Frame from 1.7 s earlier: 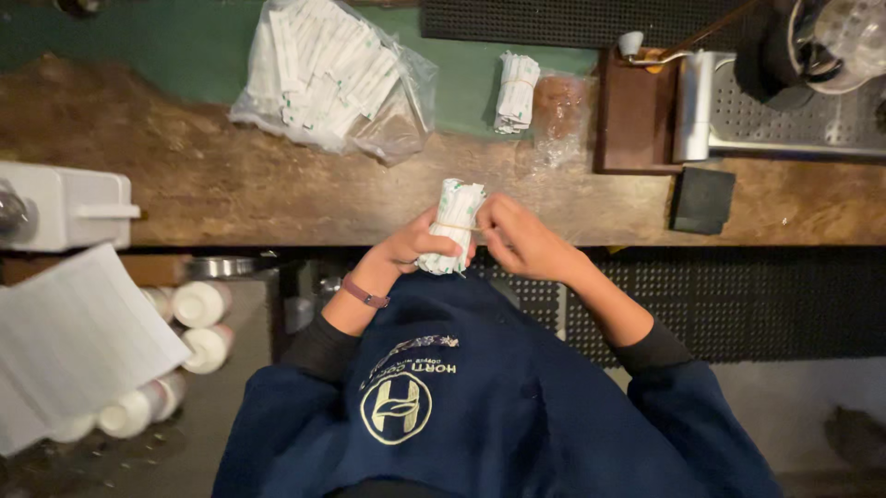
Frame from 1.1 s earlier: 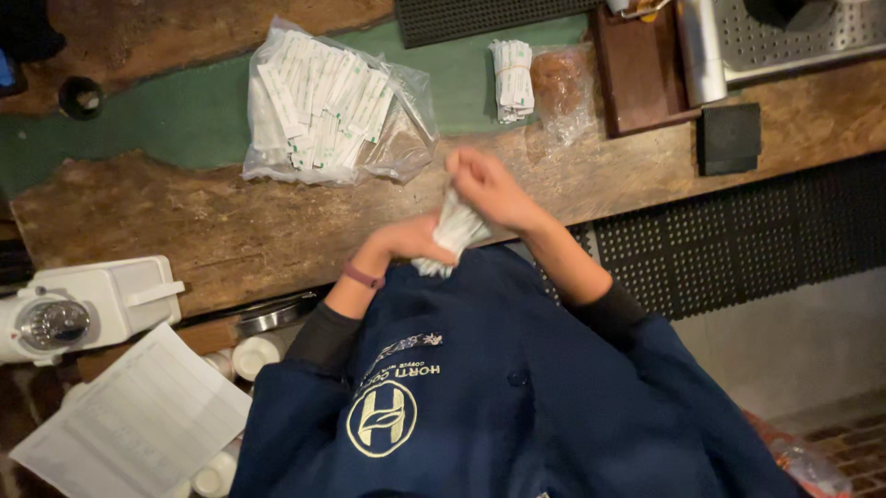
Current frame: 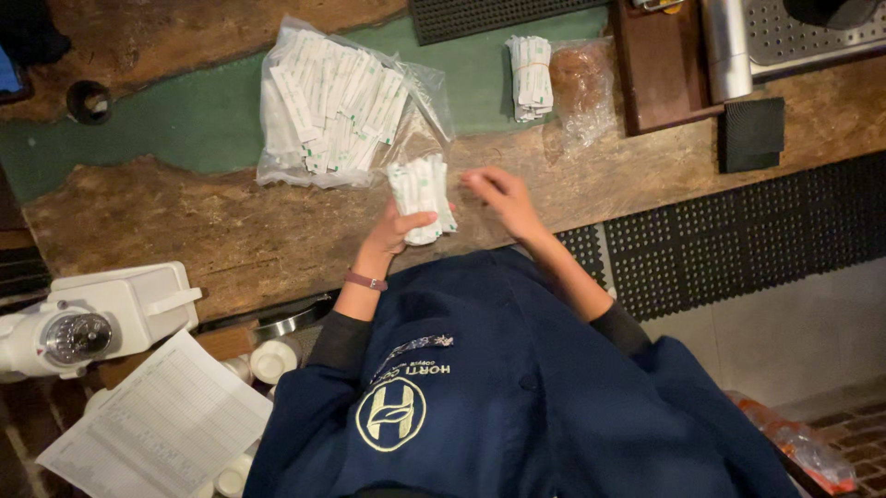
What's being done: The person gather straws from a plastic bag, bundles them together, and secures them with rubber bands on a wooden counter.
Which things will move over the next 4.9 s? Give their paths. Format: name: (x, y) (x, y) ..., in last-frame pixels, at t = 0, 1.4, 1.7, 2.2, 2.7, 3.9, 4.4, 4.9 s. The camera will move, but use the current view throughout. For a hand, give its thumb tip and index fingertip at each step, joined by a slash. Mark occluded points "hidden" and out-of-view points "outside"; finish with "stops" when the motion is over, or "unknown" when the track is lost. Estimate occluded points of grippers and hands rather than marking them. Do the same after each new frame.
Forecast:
bundle of white paper-wrapped straws: (422, 199) (395, 196) (399, 201) (430, 203) (413, 202) (419, 202) (401, 201) (403, 196)
left hand: (432, 218)/(436, 182) (414, 199)/(412, 189) (411, 204)/(420, 189) (448, 218)/(440, 189) (436, 214)/(429, 190) (434, 206)/(429, 181) (419, 199)/(422, 184) (427, 197)/(430, 188)
right hand: (476, 183)/(468, 182) (490, 158)/(490, 153) (543, 168)/(552, 165) (445, 194)/(447, 189) (445, 186)/(451, 168) (437, 186)/(437, 181) (460, 170)/(456, 162) (459, 166)/(466, 173)

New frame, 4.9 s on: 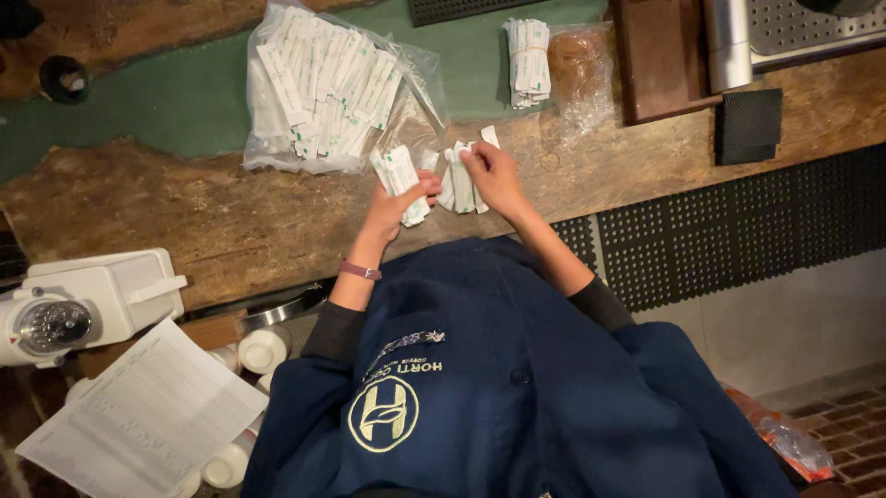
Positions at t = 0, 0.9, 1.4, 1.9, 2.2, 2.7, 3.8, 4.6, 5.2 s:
bundle of white paper-wrapped straws: (401, 184) (428, 185) (402, 181) (418, 193) (422, 193) (413, 186) (458, 173) (451, 167) (454, 179)
left hand: (426, 185)/(429, 175) (429, 193)/(435, 173) (420, 180)/(426, 170) (426, 195)/(441, 179) (431, 196)/(437, 176) (425, 185)/(430, 172) (471, 178)/(440, 168) (453, 152)/(460, 142) (452, 182)/(476, 157)
right hand: (459, 154)/(466, 161) (442, 172)/(449, 180) (462, 160)/(466, 154) (461, 150)/(460, 153) (435, 181)/(445, 170) (462, 159)/(486, 138) (461, 186)/(471, 162) (466, 159)/(451, 145) (501, 113)/(496, 108)

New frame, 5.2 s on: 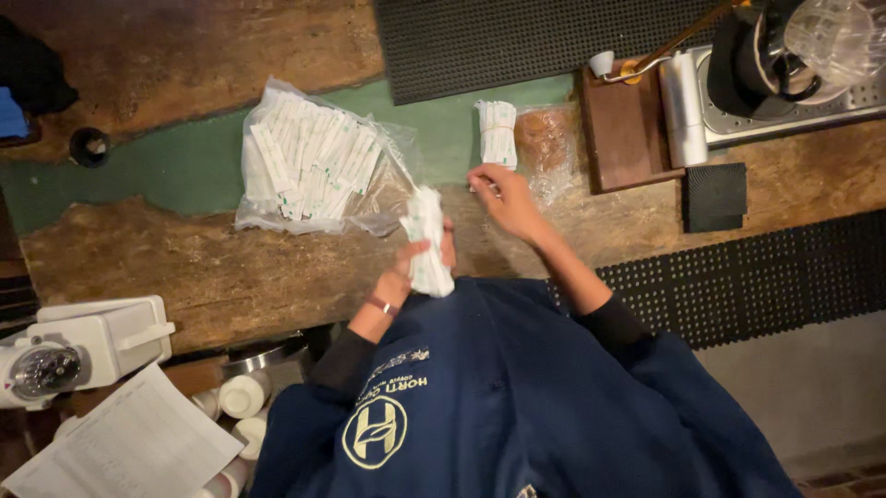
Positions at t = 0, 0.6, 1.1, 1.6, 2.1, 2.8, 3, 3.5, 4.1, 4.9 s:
bundle of white paper-wrapped straws: (428, 242) (415, 230) (464, 268) (465, 287) (462, 312) (466, 300) (459, 295) (463, 302) (437, 263) (454, 255)
thin tan rubber band: hidden hidden hidden hidden hidden hidden hidden hidden (524, 225) (485, 231)
left hand: (425, 245)/(449, 223) (429, 238)/(431, 217) (473, 290)/(486, 270) (468, 301)/(494, 281) (482, 313)/(497, 299) (476, 302)/(476, 255) (481, 308)/(472, 237) (485, 329)/(491, 288) (455, 279)/(458, 252) (476, 280)/(480, 245)
right hand: (471, 184)/(468, 180) (453, 239)/(458, 226) (484, 225)/(476, 201) (464, 254)/(421, 238) (439, 318)/(438, 305) (445, 274)/(450, 272) (439, 268)/(446, 264) (446, 269)/(446, 272) (522, 226)/(525, 221) (493, 247)/(500, 207)

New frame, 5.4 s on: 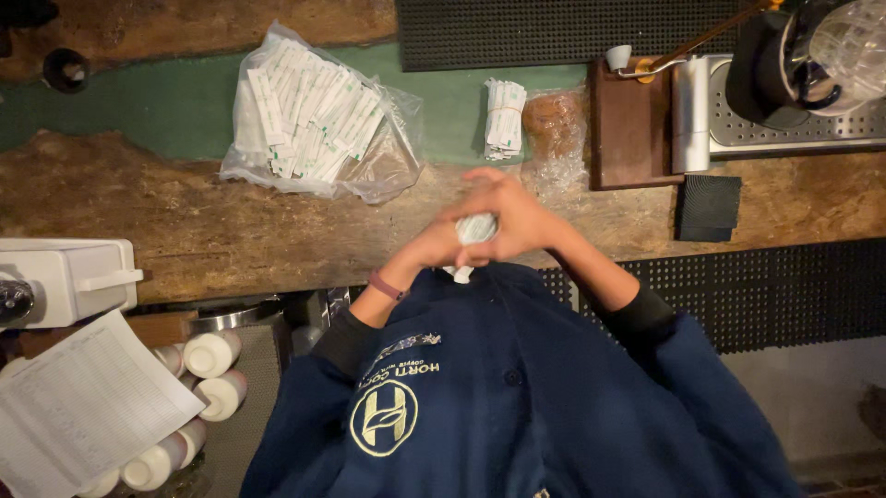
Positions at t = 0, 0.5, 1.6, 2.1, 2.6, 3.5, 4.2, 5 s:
bundle of white paper-wrapped straws: (471, 242) (420, 202) (455, 240) (498, 183) (518, 176) (500, 212) (493, 220) (496, 224)
thin tan rubber band: hidden hidden hidden hidden (512, 169) (502, 202) (496, 212) (499, 214)
left hand: (482, 257)/(493, 211) (449, 210)/(437, 186) (438, 252)/(450, 222) (475, 204)/(461, 140) (492, 182)/(502, 160) (480, 212)/(496, 182) (492, 228)/(499, 197) (487, 240)/(484, 217)
right hand: (459, 266)/(440, 222) (523, 196)/(476, 194) (446, 231)/(453, 205) (475, 185)/(509, 132) (516, 177)/(513, 139) (516, 197)/(544, 126) (515, 203)/(519, 198) (521, 182)/(525, 176)

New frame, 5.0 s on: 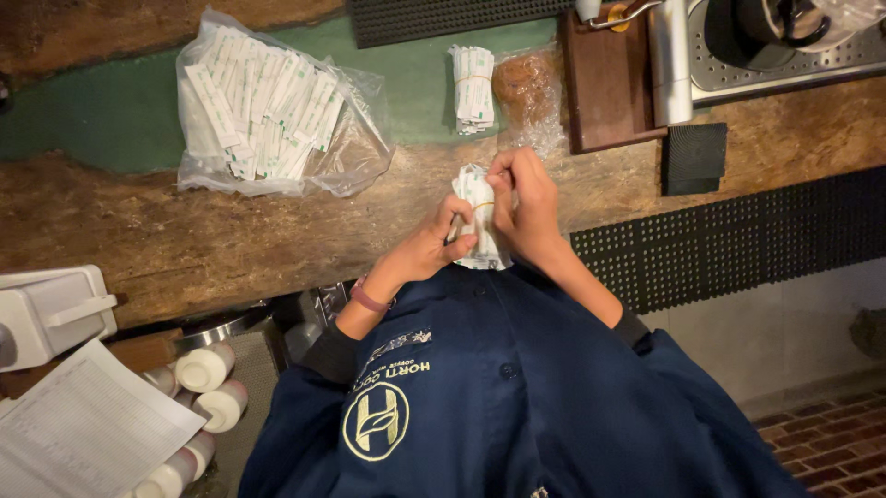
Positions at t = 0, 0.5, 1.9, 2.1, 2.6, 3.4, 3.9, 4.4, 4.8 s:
bundle of white paper-wrapped straws: (480, 216) (411, 63) (466, 60) stops
thin tan rubber band: (482, 206) hidden (465, 50) stops
loose bunch of white paper-wrapped straws: hidden hidden (260, 84) (214, 68) (340, 162) (389, 220) (390, 251) (373, 234) (374, 227)
left hand: (470, 240)/(464, 218) (371, 95)/(344, 69) (281, 105)/(253, 80) (262, 103)/(268, 94) (368, 179)/(378, 165) (404, 235)/(414, 229) (397, 270)/(406, 244) (381, 238)/(385, 221) (383, 229)/(382, 209)
right hand: (495, 180)/(498, 175) (395, 89)/(414, 42) (518, 153)/(524, 142) (489, 165)/(499, 153) (415, 195)/(411, 192) (452, 199)/(478, 184) (389, 245)/(392, 231) (394, 226)/(397, 218) (403, 222)/(400, 211)

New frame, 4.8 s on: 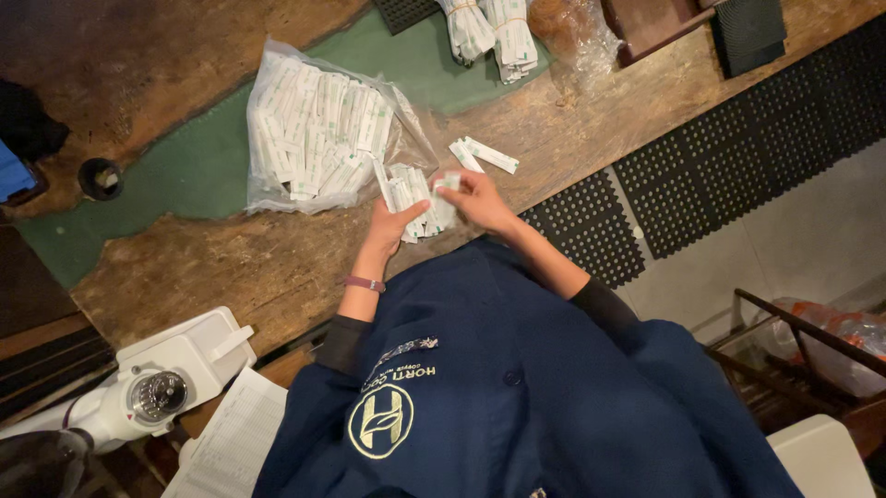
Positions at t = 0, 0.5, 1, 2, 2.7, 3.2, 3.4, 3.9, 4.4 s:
loose bunch of white paper-wrapped straws: (414, 202) (418, 201) (409, 197) (404, 199) (427, 199) (473, 157) stops
left hand: (425, 205)/(418, 187) (434, 207)/(430, 188) (422, 200)/(422, 187) (420, 197)/(425, 184) (422, 199)/(431, 180) (425, 200)/(433, 191) (420, 199)/(428, 188) (409, 184)/(417, 162) (421, 184)/(429, 173)
right hand: (441, 193)/(436, 183) (446, 183)/(454, 165) (454, 174)/(452, 170) (461, 156)/(459, 156) (433, 174)/(433, 172) (465, 122)/(471, 122) (460, 142)/(480, 118) (422, 207)/(429, 194) (423, 177)/(442, 148)

